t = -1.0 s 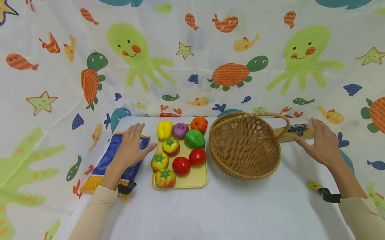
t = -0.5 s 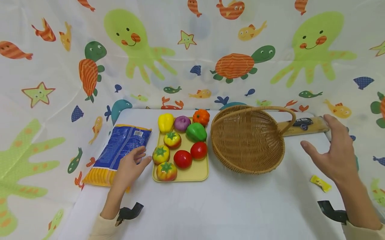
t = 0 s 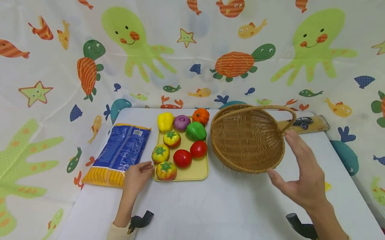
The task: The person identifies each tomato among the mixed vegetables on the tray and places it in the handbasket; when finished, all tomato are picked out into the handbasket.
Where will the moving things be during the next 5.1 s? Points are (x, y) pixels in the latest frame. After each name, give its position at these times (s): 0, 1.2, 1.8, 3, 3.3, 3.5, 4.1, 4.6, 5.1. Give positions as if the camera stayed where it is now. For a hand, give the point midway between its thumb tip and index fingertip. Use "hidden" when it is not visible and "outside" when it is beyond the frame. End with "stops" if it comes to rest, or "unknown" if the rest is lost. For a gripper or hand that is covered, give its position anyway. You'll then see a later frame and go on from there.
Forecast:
yellow-red tomato with green stem: (166, 171) (166, 171) (166, 170) (168, 169) (172, 166) (177, 164) (208, 149) (240, 123) (247, 105)
right hand: (277, 154) (168, 171) (160, 168) (161, 169) (165, 166) (170, 163) (203, 150) (238, 123) (244, 104)

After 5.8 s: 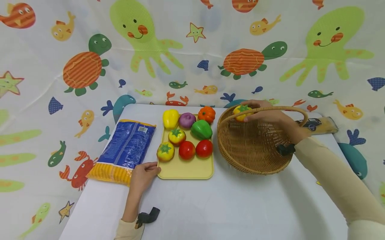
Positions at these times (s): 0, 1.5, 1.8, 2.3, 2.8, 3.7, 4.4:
yellow-red tomato with green stem: (243, 113) (241, 134) stops
right hand: (239, 112) (236, 133) (236, 132) (235, 133) (235, 127) (208, 155) (188, 158)

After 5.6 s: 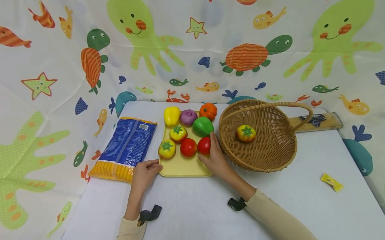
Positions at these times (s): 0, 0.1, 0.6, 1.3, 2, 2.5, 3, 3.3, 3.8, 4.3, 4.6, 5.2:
red tomato: (205, 146) (205, 146) (205, 145) (205, 148) (203, 153) (200, 158) (206, 158) (217, 156) (239, 140) (248, 118) (245, 111) (242, 113)
right hand: (202, 143) (202, 143) (202, 143) (202, 146) (199, 152) (194, 157) (200, 158) (212, 155) (236, 139) (244, 116) (242, 109) (237, 111)

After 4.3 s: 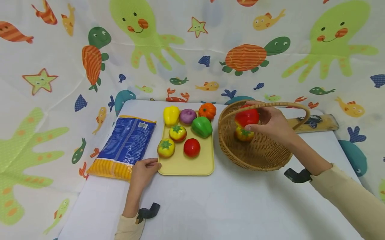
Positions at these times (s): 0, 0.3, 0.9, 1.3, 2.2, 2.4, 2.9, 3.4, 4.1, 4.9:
red tomato: (247, 117) (245, 110) (241, 112) (238, 120) (237, 126) (238, 127) (241, 130) stops
right hand: (244, 115) (242, 108) (236, 111) (234, 119) (234, 125) (234, 127) (236, 126) (238, 118) (233, 139) (192, 147)

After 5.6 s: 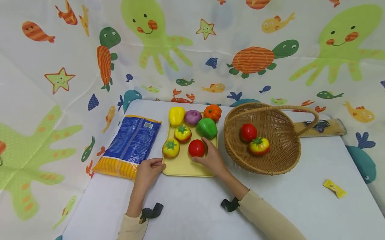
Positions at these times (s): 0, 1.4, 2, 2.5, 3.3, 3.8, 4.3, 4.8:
red tomato: (196, 149) (196, 151) (214, 152) (244, 143) (254, 122) (245, 123) (242, 128) (240, 131)
right hand: (193, 148) (191, 150) (209, 153) (240, 143) (250, 120) (242, 123) (241, 127) (239, 130)

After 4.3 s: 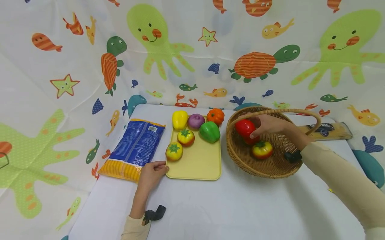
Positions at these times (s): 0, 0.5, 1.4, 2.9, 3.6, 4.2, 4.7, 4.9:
red tomato: (245, 128) (243, 131) (242, 135) (242, 142) stops
right hand: (244, 128) (242, 131) (239, 134) (244, 129) (247, 138) (227, 165) (200, 170) (193, 165)

